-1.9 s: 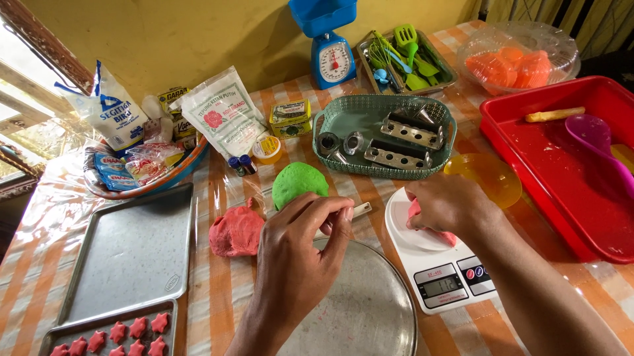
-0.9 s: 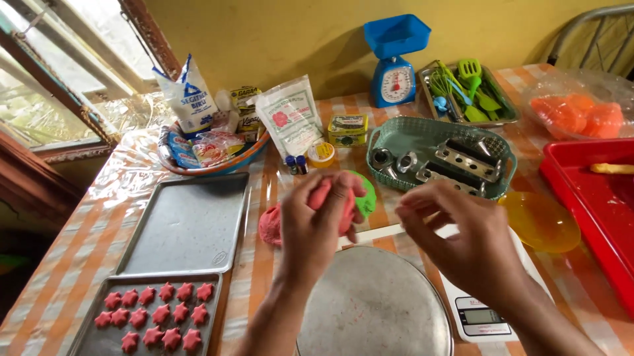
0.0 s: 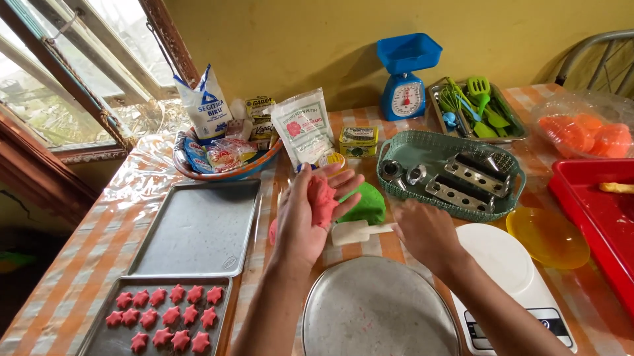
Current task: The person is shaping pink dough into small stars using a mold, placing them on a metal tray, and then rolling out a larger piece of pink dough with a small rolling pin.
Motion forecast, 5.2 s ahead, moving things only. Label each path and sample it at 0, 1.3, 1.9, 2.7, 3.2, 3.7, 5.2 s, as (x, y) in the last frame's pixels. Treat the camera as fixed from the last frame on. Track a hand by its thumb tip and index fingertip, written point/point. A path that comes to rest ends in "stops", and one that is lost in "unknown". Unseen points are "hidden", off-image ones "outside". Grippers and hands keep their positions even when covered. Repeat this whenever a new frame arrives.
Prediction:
small portion of pink dough: (320, 201) (402, 232) (388, 241) (353, 214) (351, 203) (338, 201) (360, 258)
left hand: (310, 169)/(339, 169) (373, 233)/(370, 192) (374, 219)/(385, 182) (311, 190)/(343, 186) (289, 198)/(333, 176) (273, 194)/(319, 176) (356, 238)/(380, 200)
right hand: (396, 224)/(394, 214) (419, 215)/(389, 170) (368, 260)/(362, 199) (517, 211)/(527, 222) (359, 295)/(340, 252) (536, 193)/(521, 201) (362, 269)/(352, 208)

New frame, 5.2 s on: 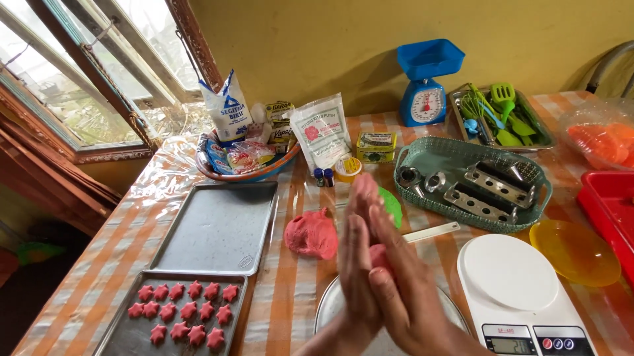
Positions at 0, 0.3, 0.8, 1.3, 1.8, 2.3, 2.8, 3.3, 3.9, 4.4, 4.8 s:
small portion of pink dough: (380, 259) (420, 253) (366, 258) (356, 243) (387, 250) (430, 259) (350, 263) (429, 277) (418, 281) (409, 270) (372, 285)
left hand: (377, 239)/(401, 203) (402, 252)/(402, 203) (342, 218)/(361, 181) (336, 203)/(370, 229) (382, 237)/(387, 203) (434, 299)/(416, 226) (322, 225)/(354, 197) (404, 272)/(416, 221) (404, 275)/(414, 208) (399, 273)/(404, 202) (345, 262)/(345, 197)
right hand: (384, 269)/(374, 210) (432, 238)/(422, 175) (369, 277)/(370, 244) (422, 256)/(411, 250) (398, 290)/(382, 219) (387, 318)/(371, 234) (373, 321)/(366, 255) (452, 303)/(423, 214) (453, 284)/(403, 205) (429, 284)/(397, 207) (379, 312)/(380, 229)

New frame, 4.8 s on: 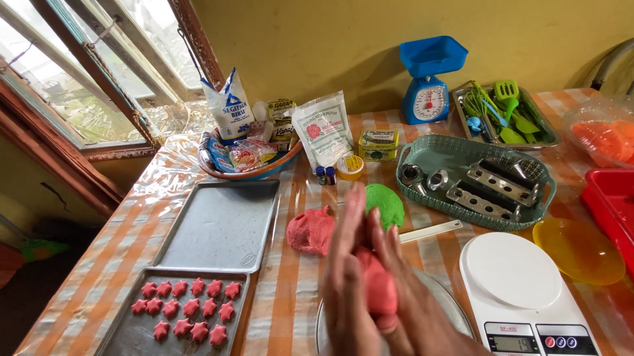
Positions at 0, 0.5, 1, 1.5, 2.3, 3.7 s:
small portion of pink dough: (375, 285) (363, 293) (362, 291) (367, 297) (411, 297) (367, 287)
left hand: (348, 262)/(348, 196) (334, 248)/(352, 193) (340, 239)/(366, 197) (344, 248)/(369, 202) (399, 288)/(388, 225) (331, 240)/(362, 201)
right hand: (382, 311)/(382, 228) (387, 343)/(367, 254) (372, 348)/(356, 260) (376, 334)/(373, 258) (441, 297)/(398, 203) (381, 330)/(367, 251)

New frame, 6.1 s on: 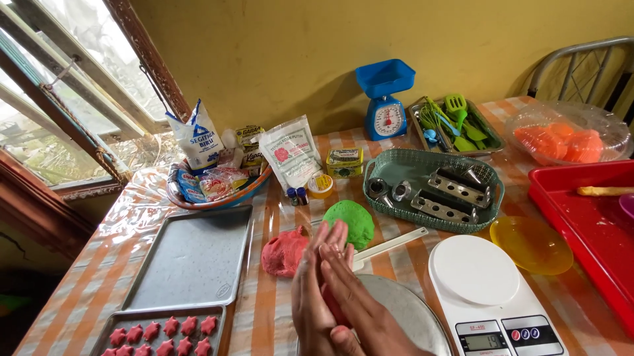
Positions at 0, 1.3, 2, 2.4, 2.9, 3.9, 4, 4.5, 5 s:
small portion of pink dough: (335, 305) (355, 284) (361, 290) (366, 293) (357, 299) (365, 293) (365, 292) (351, 309) (337, 293)
left hand: (310, 253)/(317, 229) (356, 281)/(357, 249) (379, 269)/(358, 237) (347, 273)/(361, 277) (337, 272)/(341, 246) (365, 274)/(380, 268) (369, 274)/(379, 267) (370, 287)/(374, 302) (323, 270)/(347, 250)
right hand: (338, 330)/(324, 258) (362, 268)/(339, 226) (361, 316)/(336, 255) (363, 285)/(343, 229) (358, 295)/(341, 236) (376, 268)/(358, 220) (378, 259)/(361, 218) (386, 236)/(352, 237) (353, 300)/(335, 275)

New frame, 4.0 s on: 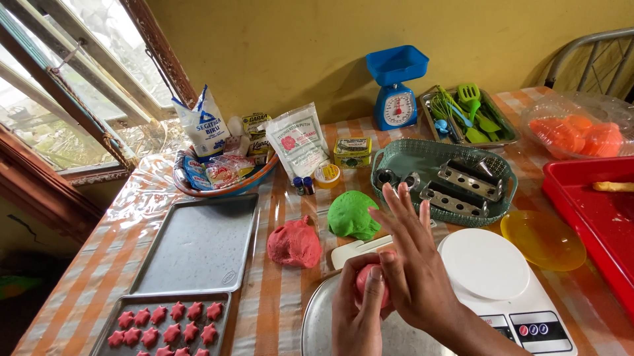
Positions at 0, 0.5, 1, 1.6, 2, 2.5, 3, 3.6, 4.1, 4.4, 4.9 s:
small portion of pink dough: (371, 285) (358, 303) (344, 285) (344, 274) (374, 301) (331, 310) (348, 297) (392, 304) (386, 294) (350, 291) (345, 317)
left hand: (376, 267)/(386, 260) (378, 281)/(382, 295) (331, 262)/(354, 242) (362, 256)/(361, 250) (352, 269)/(389, 256) (285, 241)/(323, 217) (325, 242)/(362, 235) (397, 310)/(403, 252) (383, 315)/(383, 255) (341, 309)/(342, 229) (327, 278)/(335, 229)
right hand: (387, 253)/(369, 211) (394, 229)/(359, 230) (359, 293)/(341, 267) (383, 263)/(340, 264) (361, 304)/(350, 246) (326, 344)/(326, 281) (341, 310)/(332, 256) (407, 254)/(345, 248) (364, 286)/(355, 238) (360, 336)/(360, 246) (350, 344)/(337, 271)

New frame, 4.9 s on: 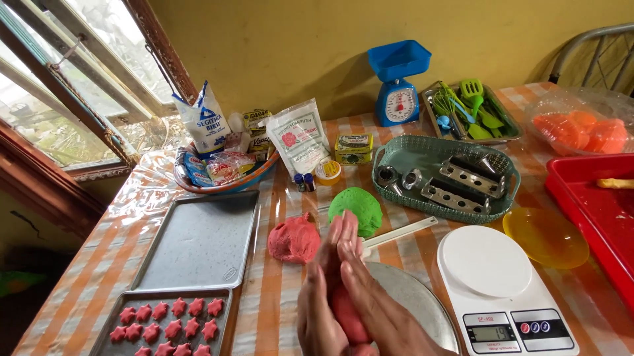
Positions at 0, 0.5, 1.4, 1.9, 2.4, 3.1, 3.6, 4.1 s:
small portion of pink dough: (349, 314) (353, 317) (359, 320) hidden hidden (360, 302) (357, 320) (355, 320)
left hand: (330, 275)/(338, 225) (325, 274)/(345, 236) (331, 259)/(363, 234) (341, 274)/(359, 233) (350, 302)/(357, 257) (334, 257)/(368, 231) (331, 260)/(360, 233) (325, 260)/(361, 232)
right hand: (353, 342)/(340, 268) outside/(343, 271) outside/(342, 267) (354, 324)/(346, 266) (346, 351)/(334, 283) (360, 323)/(343, 250) (361, 350)/(338, 266) (357, 342)/(339, 271)

